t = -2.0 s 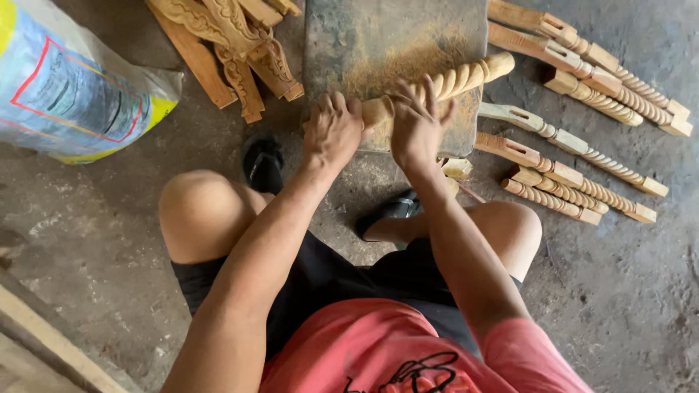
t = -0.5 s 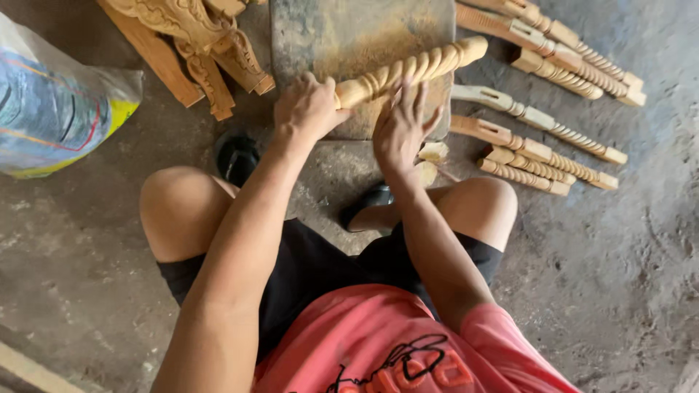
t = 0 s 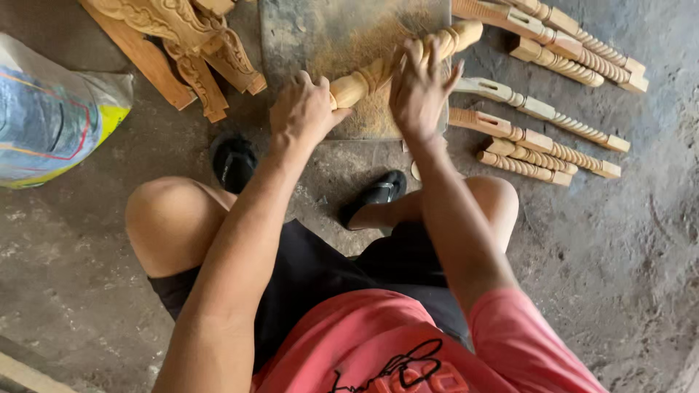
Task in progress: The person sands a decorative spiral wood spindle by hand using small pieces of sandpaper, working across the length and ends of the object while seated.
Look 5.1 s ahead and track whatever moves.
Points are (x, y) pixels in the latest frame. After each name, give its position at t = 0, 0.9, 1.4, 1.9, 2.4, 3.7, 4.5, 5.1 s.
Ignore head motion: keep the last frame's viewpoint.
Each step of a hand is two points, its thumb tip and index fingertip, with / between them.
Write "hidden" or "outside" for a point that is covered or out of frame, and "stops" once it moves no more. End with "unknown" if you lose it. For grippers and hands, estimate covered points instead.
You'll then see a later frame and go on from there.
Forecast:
short spiral-carved wooden spindle: (382, 71) (379, 85) (386, 79) (391, 71) (384, 71) (391, 71) (386, 73) (394, 74)
small folded piece of sandpaper: hidden hidden hidden hidden hidden (413, 24) (437, 8) (409, 69)
left hand: (341, 115)/(317, 90) (342, 123)/(316, 105) (345, 133)/(313, 107) (342, 117)/(327, 97) (342, 118)/(328, 100) (346, 98)/(345, 97) (348, 95)/(342, 98) (359, 96)/(350, 85)
right hand: (400, 64)/(399, 49) (415, 61)/(421, 41) (436, 55)/(424, 45) (392, 78)/(391, 56) (392, 99)/(385, 90) (408, 40)/(403, 52) (440, 22)/(433, 12) (409, 68)/(414, 37)

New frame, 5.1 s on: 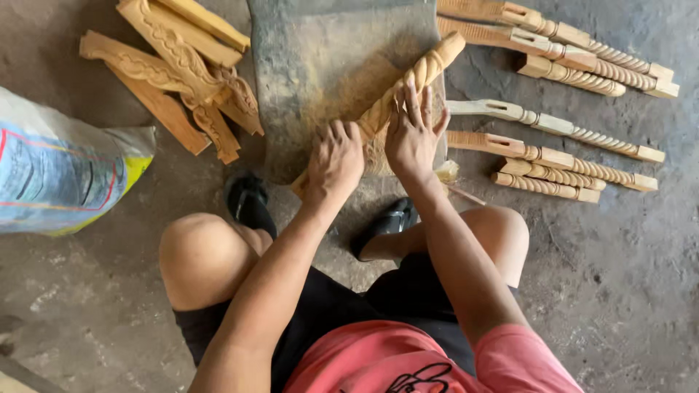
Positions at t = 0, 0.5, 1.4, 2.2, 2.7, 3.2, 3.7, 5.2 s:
short spiral-carved wooden spindle: (379, 114) (376, 124) (392, 134) (376, 107) (378, 103) (378, 108) (379, 118) (379, 118)
small folded piece of sandpaper: (399, 102) (386, 145) (419, 154) (420, 135) (386, 127) (388, 169) (387, 178) (405, 159)
left hand: (354, 134)/(344, 126) (353, 152)/(341, 128) (224, 124)/(196, 131) (334, 169)/(310, 148) (342, 161)/(315, 141) (340, 155)/(315, 133) (395, 217)/(380, 190) (362, 159)/(367, 132)
right hand: (399, 102)/(401, 72) (388, 160)/(382, 152) (415, 163)/(406, 152) (416, 142)/(413, 129) (382, 134)/(378, 124) (385, 174)/(386, 176) (398, 162)/(388, 175) (396, 163)/(407, 146)

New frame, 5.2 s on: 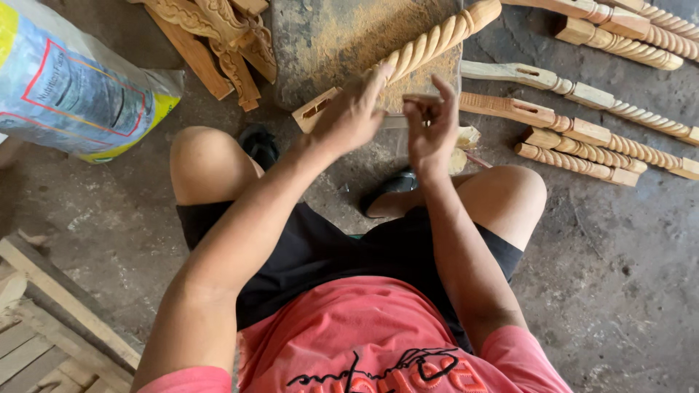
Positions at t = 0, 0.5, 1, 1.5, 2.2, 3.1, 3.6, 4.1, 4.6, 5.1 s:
short spiral-carved wooden spindle: (399, 62) (401, 54) (404, 51) (399, 55) (403, 54) (409, 52) (407, 67) (395, 49) stops
small folded piece of sandpaper: (422, 100) (391, 36) (394, 50) (387, 64) hidden (419, 124) (400, 119) (394, 117) (383, 121) (388, 107)
left hand: (377, 102)/(385, 69) (368, 87)/(345, 64) (367, 82)/(351, 65) (361, 84)/(344, 75) (354, 79)/(344, 80) (357, 98)/(360, 75) (350, 121)/(352, 85) (375, 118)/(369, 121) (365, 125)/(371, 124) (354, 110)/(333, 70)
right hand: (411, 104)/(425, 87) (390, 34)/(395, 37) (394, 48)/(399, 56) (389, 67)/(391, 71) (373, 37)/(379, 38) (415, 122)/(416, 121) (397, 122)/(402, 123) (401, 121)/(400, 118) (374, 149)/(368, 125) (374, 118)/(376, 104)

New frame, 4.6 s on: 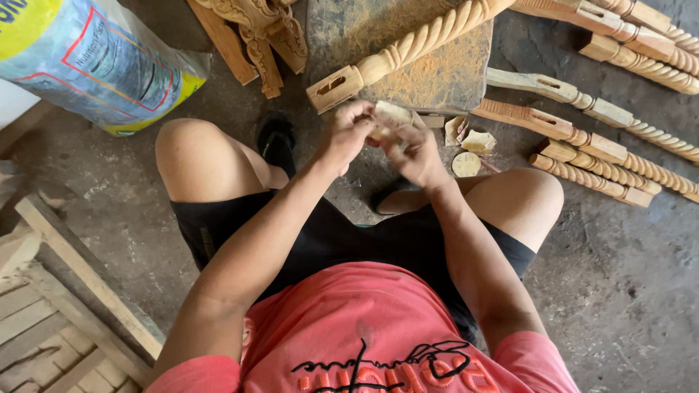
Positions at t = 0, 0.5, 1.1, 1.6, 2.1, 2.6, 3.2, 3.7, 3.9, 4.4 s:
short spiral-carved wooden spindle: (410, 48) (410, 48) (407, 45) (412, 53) (417, 51) (422, 48) (422, 57) (423, 62) (426, 62) (405, 47)
small folded piece of sandpaper: (391, 116) (396, 103) (381, 41) (380, 64) hidden hidden hidden hidden hidden (427, 98)
left hand: (373, 120)/(379, 120) (364, 104)/(346, 64) (348, 85)/(333, 76) (346, 84)/(340, 69) (358, 91)/(348, 66) (356, 92)/(351, 65) (353, 102)/(349, 72) (354, 109)/(350, 83) (357, 111)/(353, 86) (340, 97)/(324, 79)
right hand: (379, 142)/(375, 118) (382, 113)/(385, 100) (379, 46)/(379, 44) (373, 60)/(373, 48) (383, 65)/(382, 62) (386, 69)/(385, 61) (389, 62)/(389, 71) (370, 77)/(374, 85) (360, 76)/(365, 82) (416, 100)/(415, 93)

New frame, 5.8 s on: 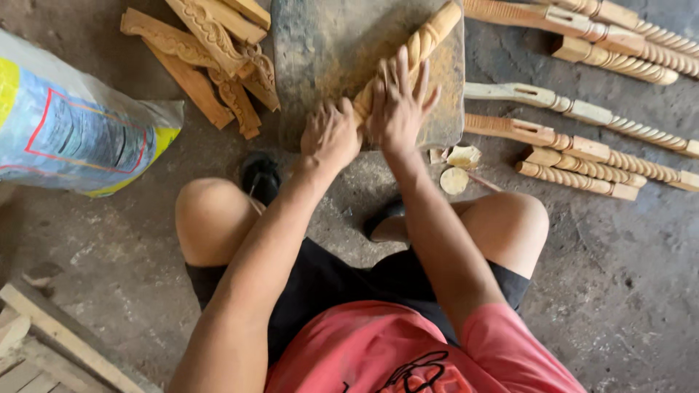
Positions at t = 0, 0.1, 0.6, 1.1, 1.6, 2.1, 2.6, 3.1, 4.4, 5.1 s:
short spiral-carved wooden spindle: (382, 86) (379, 91) (383, 95) (387, 82) (381, 112) (389, 104) (393, 131) (387, 135) (376, 108) (375, 109)
small folded piece of sandpaper: (388, 103) (386, 99) (401, 56) (399, 90) (398, 124) (396, 159) (413, 178) (398, 186) (397, 148) (372, 84)
left hand: (348, 125)/(341, 110) (345, 128)/(341, 112) (351, 131)/(343, 116) (366, 127)/(350, 108) (366, 143)/(348, 130) (366, 139)/(349, 123) (331, 189)/(319, 171) (351, 208)/(330, 180) (354, 155)/(339, 138) (342, 143)/(337, 132)
right hand: (382, 82)/(386, 62) (382, 97)/(383, 75) (397, 67)/(395, 60) (401, 83)/(401, 65) (408, 85)/(408, 73) (396, 171)/(391, 161) (409, 184)/(410, 195) (396, 194)/(397, 196) (392, 156)/(395, 151) (372, 96)/(374, 85)

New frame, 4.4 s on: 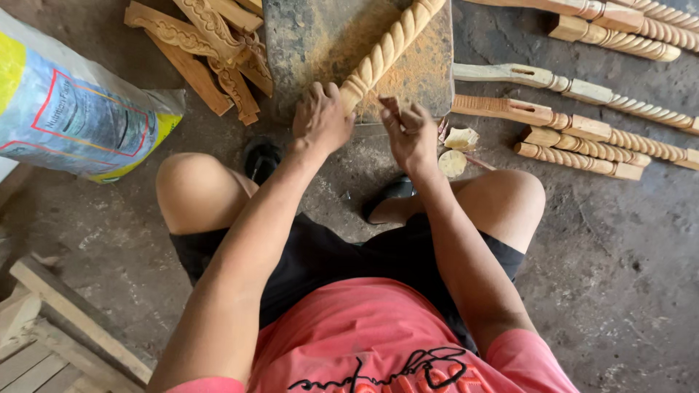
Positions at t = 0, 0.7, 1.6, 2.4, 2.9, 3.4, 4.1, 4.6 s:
short spiral-carved wooden spindle: (370, 69) (369, 68) (385, 77) (385, 82) (386, 73) (387, 73) (353, 74) (355, 81)
small folded piece of sandpaper: (390, 107) (366, 41) hidden hidden hidden (402, 100) (398, 83) (399, 26)
left hand: (347, 118)/(332, 100) (335, 104)/(331, 93) (343, 109)/(342, 88) (363, 116)/(351, 106) (360, 109)/(351, 105) (366, 106)/(354, 91) (342, 101)/(319, 84) (336, 97)/(320, 85)
right hand: (384, 115)/(388, 111) (365, 52)/(368, 43) (374, 80)/(378, 61) (383, 64)/(384, 60) (374, 80)/(374, 70) (408, 106)/(402, 99) (393, 86)/(391, 74) (387, 42)/(390, 33)

